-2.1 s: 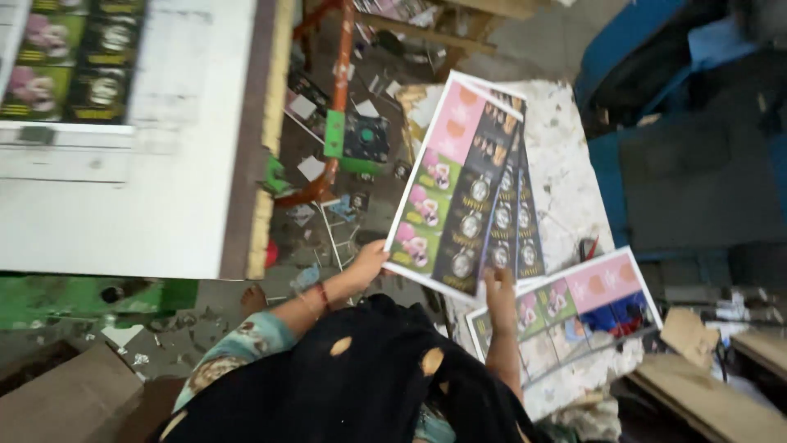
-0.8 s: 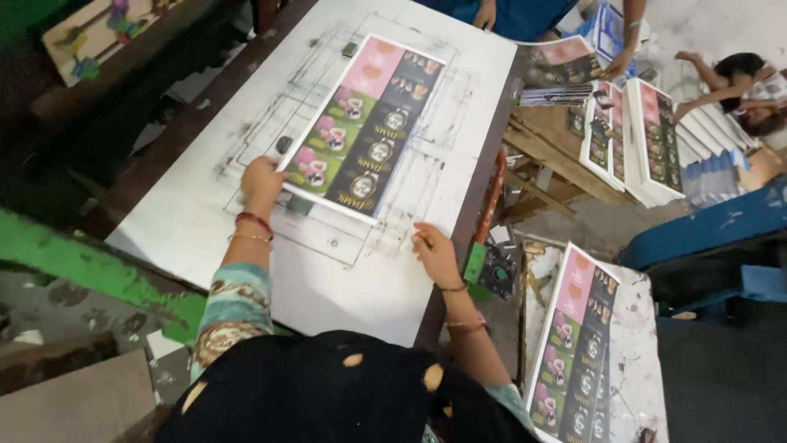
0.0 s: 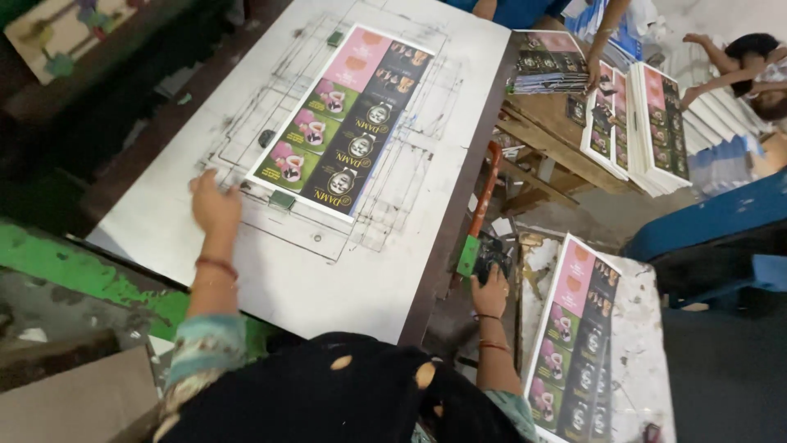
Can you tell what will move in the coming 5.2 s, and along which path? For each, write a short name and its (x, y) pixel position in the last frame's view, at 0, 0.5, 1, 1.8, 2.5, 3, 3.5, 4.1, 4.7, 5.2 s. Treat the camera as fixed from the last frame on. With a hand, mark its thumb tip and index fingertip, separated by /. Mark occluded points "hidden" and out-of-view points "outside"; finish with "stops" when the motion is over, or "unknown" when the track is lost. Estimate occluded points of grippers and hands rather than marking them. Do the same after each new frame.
printed pink, green and black sheet: (572, 335) (572, 335) (581, 325) (591, 343) (553, 327) (598, 279) (492, 166) (133, 249) (375, 85) (371, 131)
left hand: (236, 190)/(214, 172) (75, 290)/(62, 285) (359, 331)/(358, 315) (571, 439)/(567, 421) (518, 395)/(526, 390) (529, 382)/(546, 353) (361, 302)/(349, 295) (274, 269)/(267, 266) (289, 207)/(285, 193) (277, 190)/(266, 180)
right hand: (472, 275)/(496, 263) (469, 278)/(484, 265) (543, 374)/(576, 367) (599, 395)/(595, 379) outside/(599, 441) (521, 390)/(526, 375) (465, 339)/(475, 333) (386, 311)/(388, 288) (392, 234)/(415, 203) (388, 224)/(386, 212)

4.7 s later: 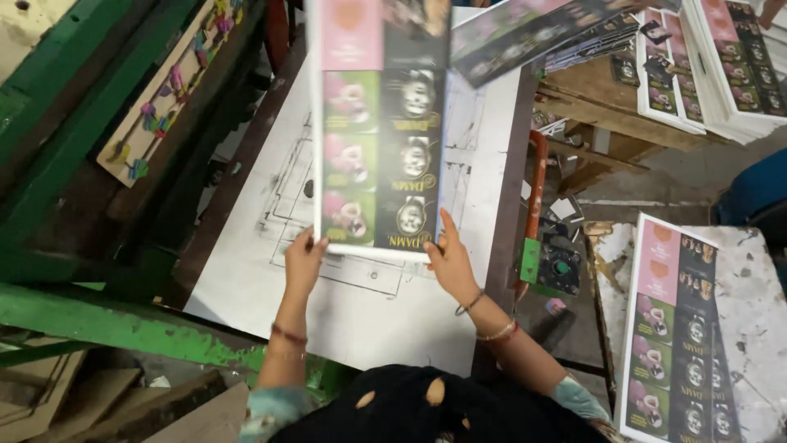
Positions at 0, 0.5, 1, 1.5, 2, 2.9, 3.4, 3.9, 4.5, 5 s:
printed pink, green and black sheet: (381, 105) (389, 149) (374, 152) (354, 139) stops
printed pink, green and black sheet: (670, 330) (670, 330) (670, 330) (670, 330) (670, 330) (695, 337) (702, 337) (701, 344) (699, 335) (699, 334)
left hand: (326, 240)/(320, 226) (314, 222)/(303, 216) (299, 227)/(289, 223) (140, 368)/(97, 370) outside/(344, 441) (618, 410)/(615, 387) (668, 435)/(668, 417) (657, 436)/(654, 420) (642, 425)/(631, 401) (653, 423)/(638, 402)
right hand: (425, 247)/(443, 211) (422, 236)/(418, 224) (539, 275)/(557, 263) (528, 280)/(555, 266) (617, 339)/(648, 329) (661, 388)/(674, 357) (678, 393)/(679, 365) (679, 397)/(679, 370) (659, 385)/(677, 365) (661, 385)/(677, 370)

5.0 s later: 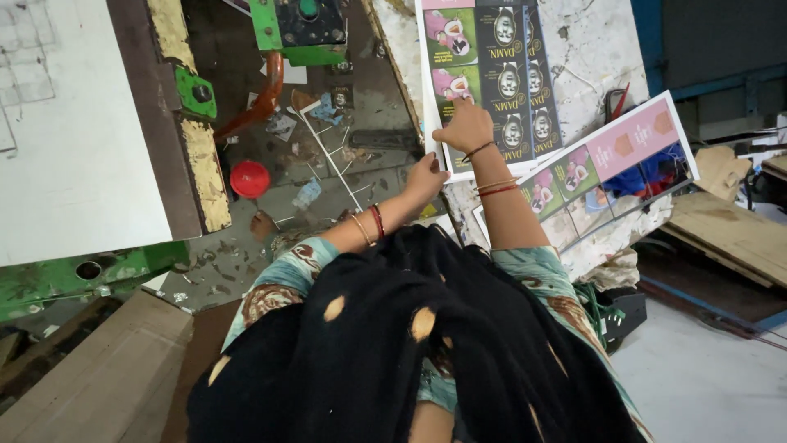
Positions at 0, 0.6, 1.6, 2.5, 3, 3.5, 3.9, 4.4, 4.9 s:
printed pink, green and black sheet: (477, 55) (441, 78) outside outside outside stops
printed pink, green and black sheet: hidden (484, 65) (484, 65) (484, 65) (484, 65) (484, 65) (501, 69) stops
left hand: (449, 174)/(438, 159) (388, 180)/(393, 173) outside outside outside unknown
right hand: (438, 133)/(457, 110) (478, 170)/(499, 156) (62, 94)/(58, 64) (261, 71)/(274, 33) (239, 68)/(245, 20) (389, 114)/(427, 84) (459, 134)/(479, 105) (526, 128)/(559, 110) (483, 142)/(516, 117)

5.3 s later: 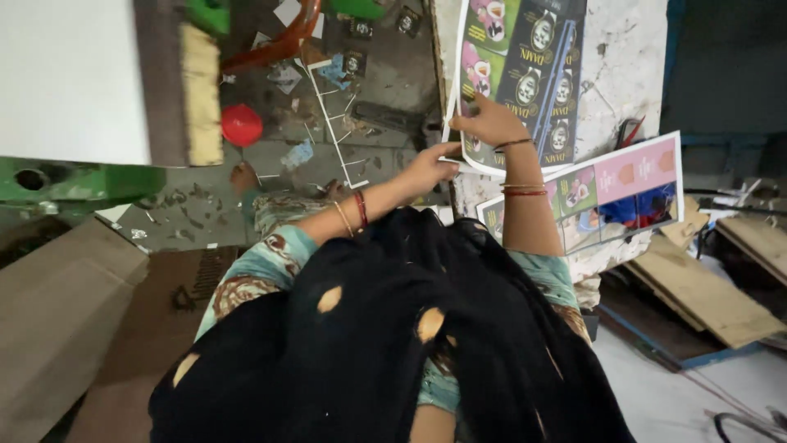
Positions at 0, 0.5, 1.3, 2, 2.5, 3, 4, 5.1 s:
printed pink, green and black sheet: (514, 55) (496, 61) (472, 57) outside outside outside stops
printed pink, green and black sheet: hidden hidden (528, 61) (528, 61) (528, 61) (528, 61) (528, 61) (509, 59)
left hand: (457, 167)/(463, 145) (451, 157)/(443, 128) (383, 165)/(396, 140) outside outside outside outside (439, 164)/(435, 138)
right hand: (452, 125)/(474, 96) (453, 128)/(465, 102) (445, 184)/(447, 173) outside outside outside (424, 108)/(473, 84) (445, 102)/(474, 77)

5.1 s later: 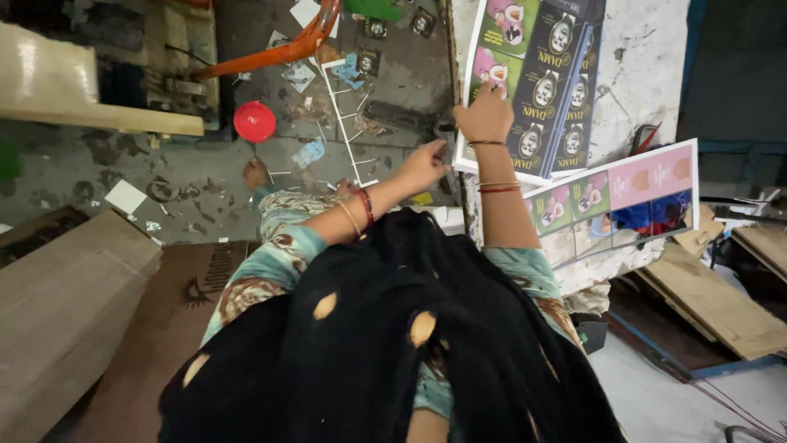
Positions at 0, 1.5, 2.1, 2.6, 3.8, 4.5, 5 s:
printed pink, green and black sheet: (523, 62) (493, 99) outside outside outside outside outside
left hand: (447, 168)/(445, 142) (384, 176)/(404, 157) outside outside outside unknown
right hand: (458, 107)/(489, 83) (457, 193)/(463, 185) outside outside outside outside (441, 109)/(495, 80)

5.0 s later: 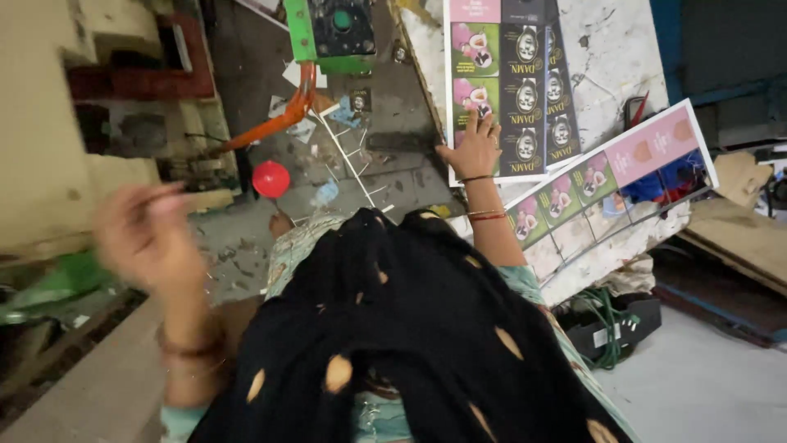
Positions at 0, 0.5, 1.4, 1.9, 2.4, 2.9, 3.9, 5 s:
printed pink, green and black sheet: (497, 74) (481, 96) (494, 93) (452, 119) (352, 40) outside outside hidden
left hand: (167, 202)/(151, 192) (424, 194)/(424, 180) (500, 181)/(488, 176) (394, 191)/(399, 188) (289, 193)/(294, 170) outside outside (220, 273)/(200, 260)
right hand: (436, 146)/(476, 109) (461, 157)/(470, 123) (469, 157)/(477, 130) (507, 200)/(510, 193) (379, 183)/(380, 175) (121, 129)/(113, 66) (321, 108)/(334, 78) (448, 155)/(466, 139)

